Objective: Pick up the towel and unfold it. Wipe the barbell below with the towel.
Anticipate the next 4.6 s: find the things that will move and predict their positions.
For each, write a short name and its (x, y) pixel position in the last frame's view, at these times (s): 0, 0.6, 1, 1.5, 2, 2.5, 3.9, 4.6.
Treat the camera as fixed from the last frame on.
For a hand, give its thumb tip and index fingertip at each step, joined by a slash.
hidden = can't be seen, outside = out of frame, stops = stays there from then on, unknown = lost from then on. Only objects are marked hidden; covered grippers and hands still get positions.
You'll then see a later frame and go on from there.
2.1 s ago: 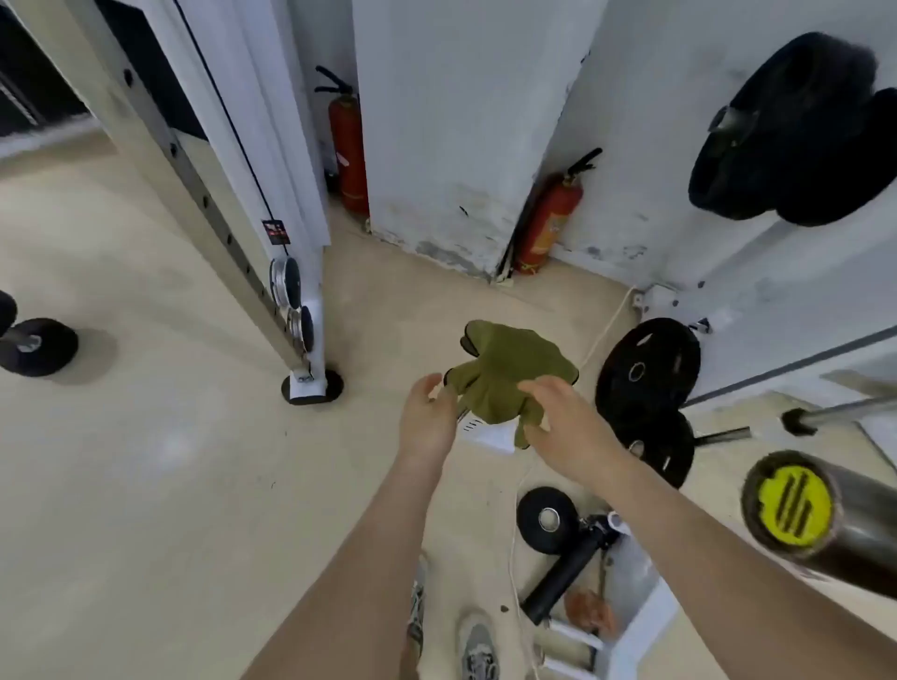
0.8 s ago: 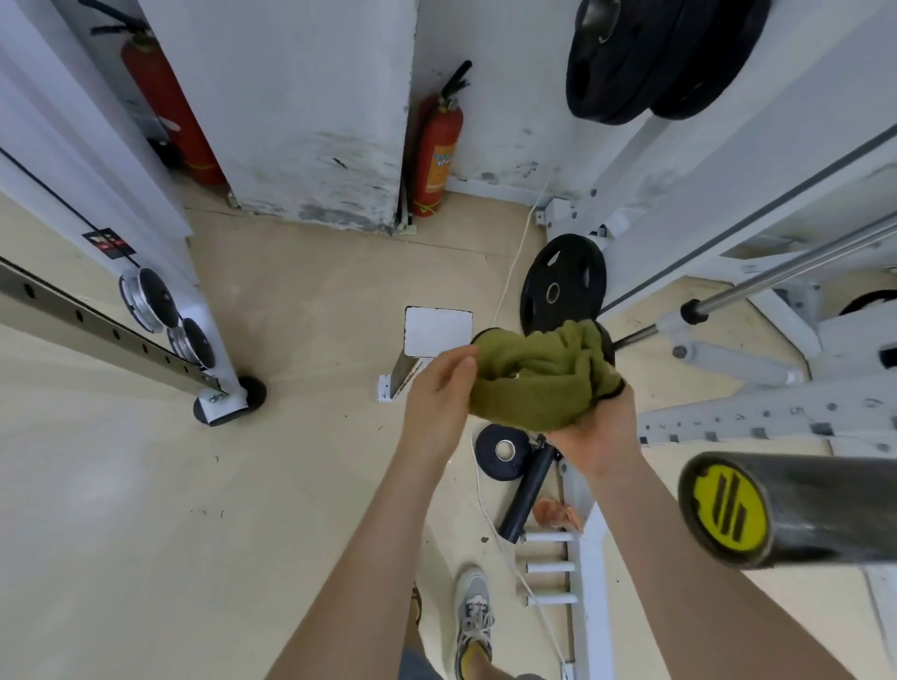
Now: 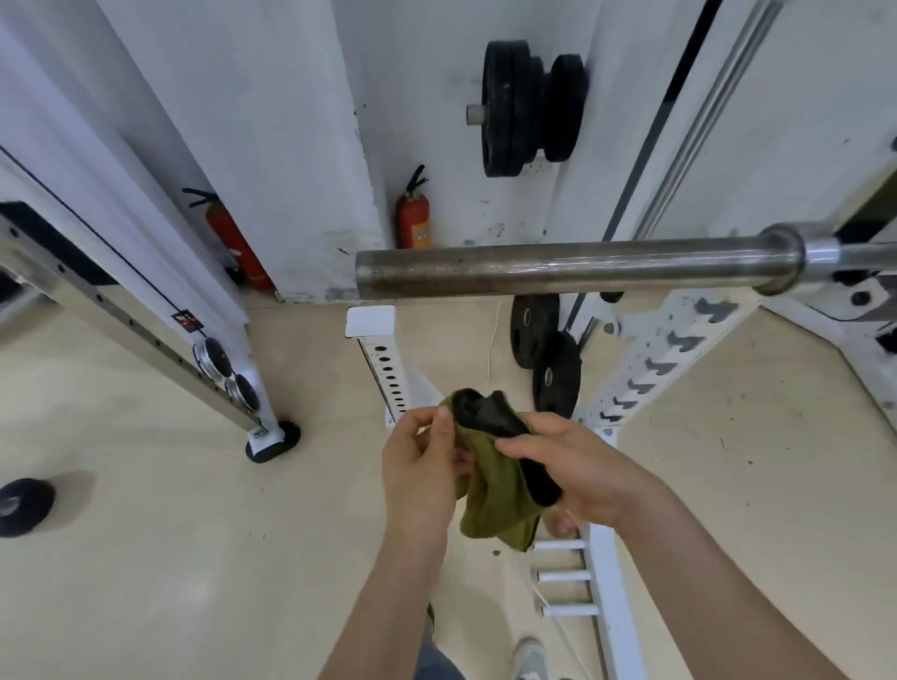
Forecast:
green and grey towel: (498, 465) (714, 486) (872, 519) outside outside outside hidden outside
left hand: (442, 409)/(456, 420) (554, 428)/(580, 448) (831, 380)/outside outside outside outside outside outside
right hand: (495, 447)/(473, 439) (754, 475)/(696, 392) outside/(888, 508) outside outside outside outside outside

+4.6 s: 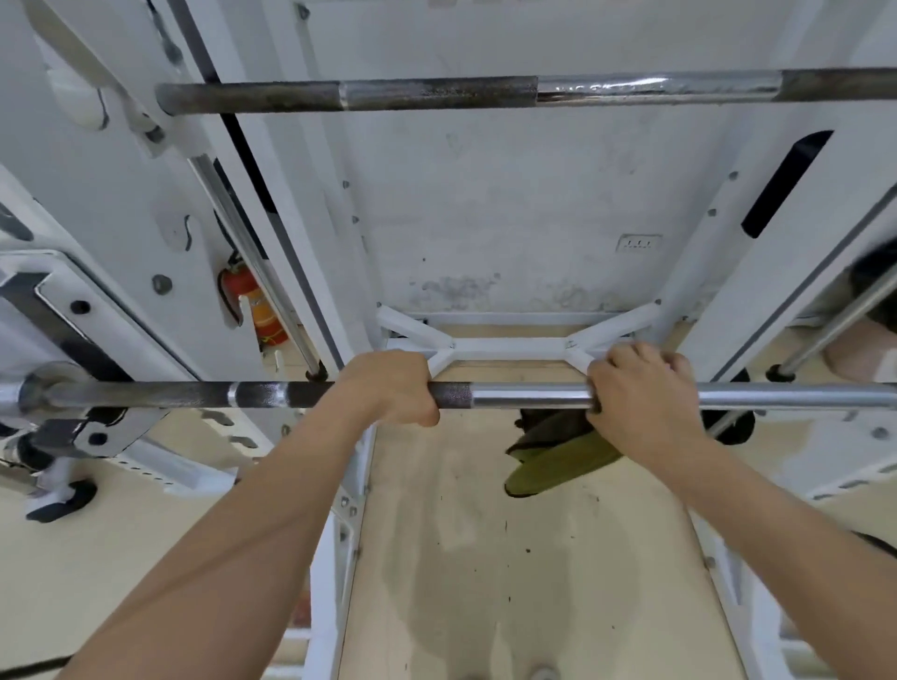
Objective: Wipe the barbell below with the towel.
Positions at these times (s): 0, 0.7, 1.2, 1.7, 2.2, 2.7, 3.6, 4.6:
green and grey towel: (563, 449) (461, 432) (734, 434) (871, 484) (868, 490) (874, 433) (879, 437) outside
left hand: (425, 415)/(407, 404) (427, 409)/(414, 404) (520, 406)/(536, 372) (843, 434)/(865, 364) (847, 428)/(859, 389) (849, 400)/(846, 385) (870, 393)/(853, 376) outside
right hand: (601, 399)/(606, 391) (533, 404)/(540, 391) (601, 390)/(593, 385) (873, 421)/(875, 393) (813, 412)/(811, 378) (877, 413)/outside outside outside

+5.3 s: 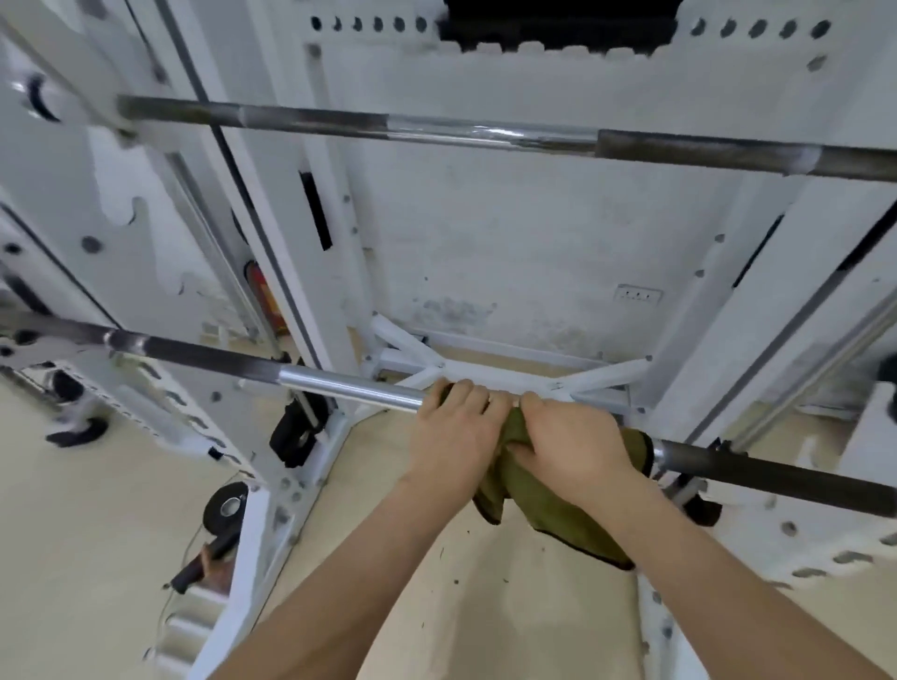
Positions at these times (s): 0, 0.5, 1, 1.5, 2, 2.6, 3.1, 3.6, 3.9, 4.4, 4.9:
green and grey towel: (540, 491) (313, 431) (280, 406) (106, 378) (105, 379) (126, 388) (205, 367) (226, 404) (307, 418) (417, 460) (336, 429)
left hand: (484, 438)/(491, 413) (274, 374)/(285, 361) (230, 381)/(231, 355) (29, 348)/(55, 306) (71, 339)/(100, 311) (106, 361)/(114, 352) (192, 371)/(195, 353) (223, 376)/(208, 359) (283, 389)/(275, 375) (405, 408)/(396, 405) (313, 418)/(321, 417)
right hand: (503, 423)/(520, 416) (281, 376)/(299, 379) (221, 385)/(226, 378) (60, 337)/(88, 319) (92, 359)/(99, 357) (159, 363)/(171, 356) (230, 362)/(232, 363) (254, 382)/(282, 369) (335, 394)/(370, 382) (428, 407)/(437, 406) (343, 413)/(367, 413)

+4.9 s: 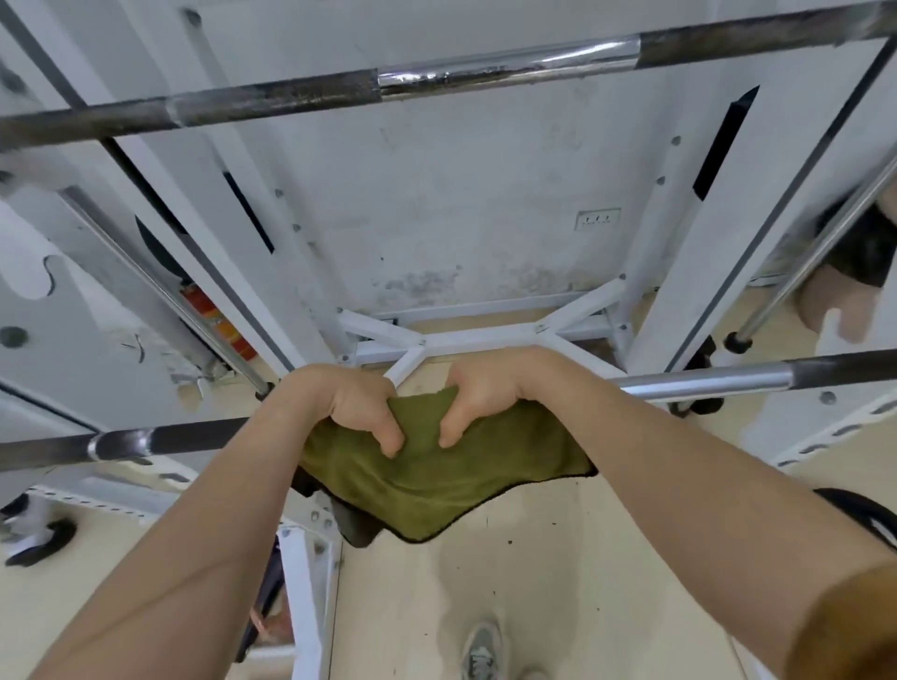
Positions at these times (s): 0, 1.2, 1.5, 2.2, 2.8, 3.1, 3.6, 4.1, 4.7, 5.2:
green and grey towel: (428, 463) outside outside outside outside outside outside outside outside outside
left hand: (398, 460)/(399, 454) (782, 355)/(771, 388) (776, 354)/(754, 328) outside outside outside outside outside outside outside
right hand: (436, 445)/(454, 433) (836, 407)/(815, 336) outside outside outside outside outside outside outside outside

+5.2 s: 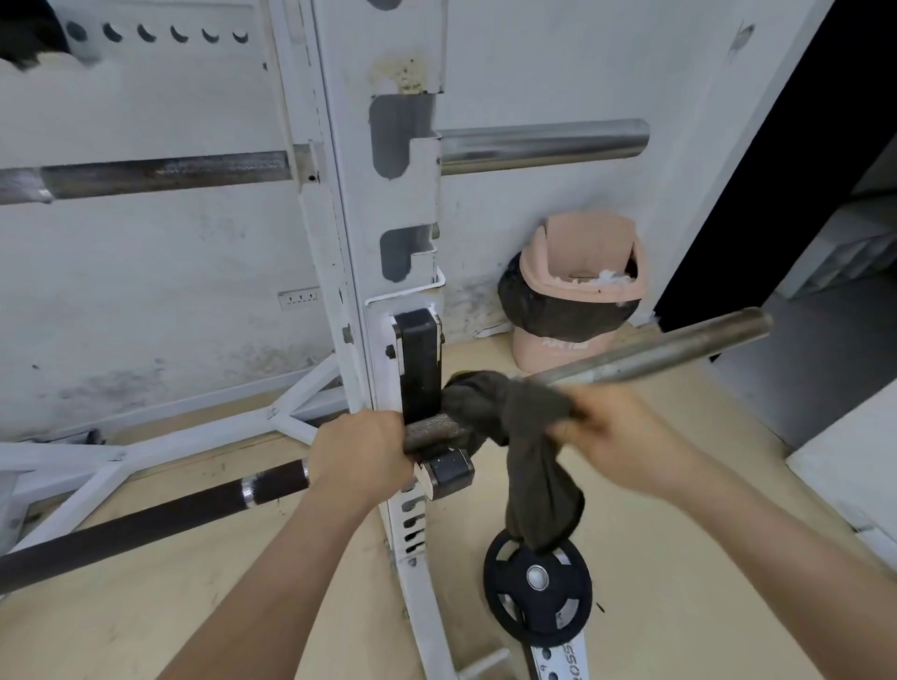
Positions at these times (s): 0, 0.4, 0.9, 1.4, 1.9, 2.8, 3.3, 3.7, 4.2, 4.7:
green and grey towel: (526, 442) (538, 251) (484, 445) (596, 397) (583, 419) (633, 387) (697, 373) (728, 364) (673, 376) (623, 427)
left hand: (408, 446)/(397, 436) (407, 447)/(398, 438) (402, 445)/(397, 437) (403, 444)/(397, 440) (491, 417)/(495, 413) (544, 416)/(517, 369) (597, 394)/(584, 365) (601, 392)/(582, 372) (601, 390)/(580, 369) (652, 456)/(628, 414)
right hand: (540, 420)/(517, 414) (580, 222)/(574, 178) (489, 381)/(500, 357) (624, 339)/(612, 340) (598, 348)/(593, 354) (541, 367)/(536, 387) (621, 340)/(620, 358) (753, 294)/(735, 319) (707, 338)/(690, 332) (627, 381)/(599, 381)

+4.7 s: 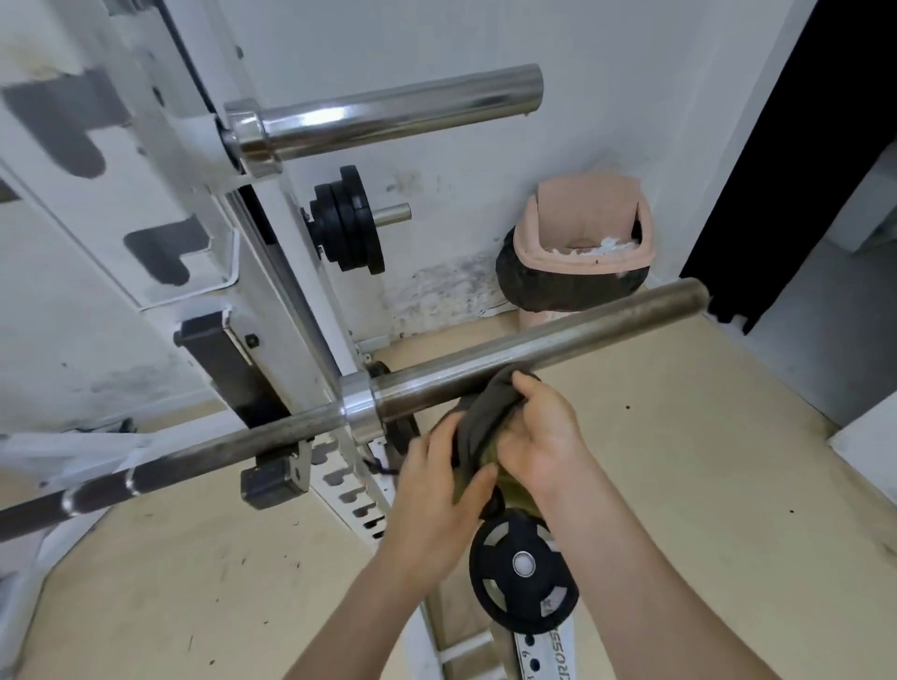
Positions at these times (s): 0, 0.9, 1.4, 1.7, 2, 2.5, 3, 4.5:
green and grey towel: (488, 428) (361, 397) (344, 439) (371, 434) (366, 414) (430, 411) (419, 378) (414, 429)
left hand: (498, 463)/(483, 414) (339, 361)/(355, 394) (304, 420)/(321, 376) (310, 423)/(337, 390) (307, 409)/(323, 363) (335, 415)/(363, 400) (379, 418)/(358, 360) (332, 455)/(358, 368)
right hand: (506, 375)/(482, 374) (366, 239)/(367, 304) (336, 376)/(342, 370) (368, 324)/(381, 360) (373, 289)/(383, 334) (410, 306)/(433, 334) (395, 358)/(391, 360) (380, 425)/(379, 384)

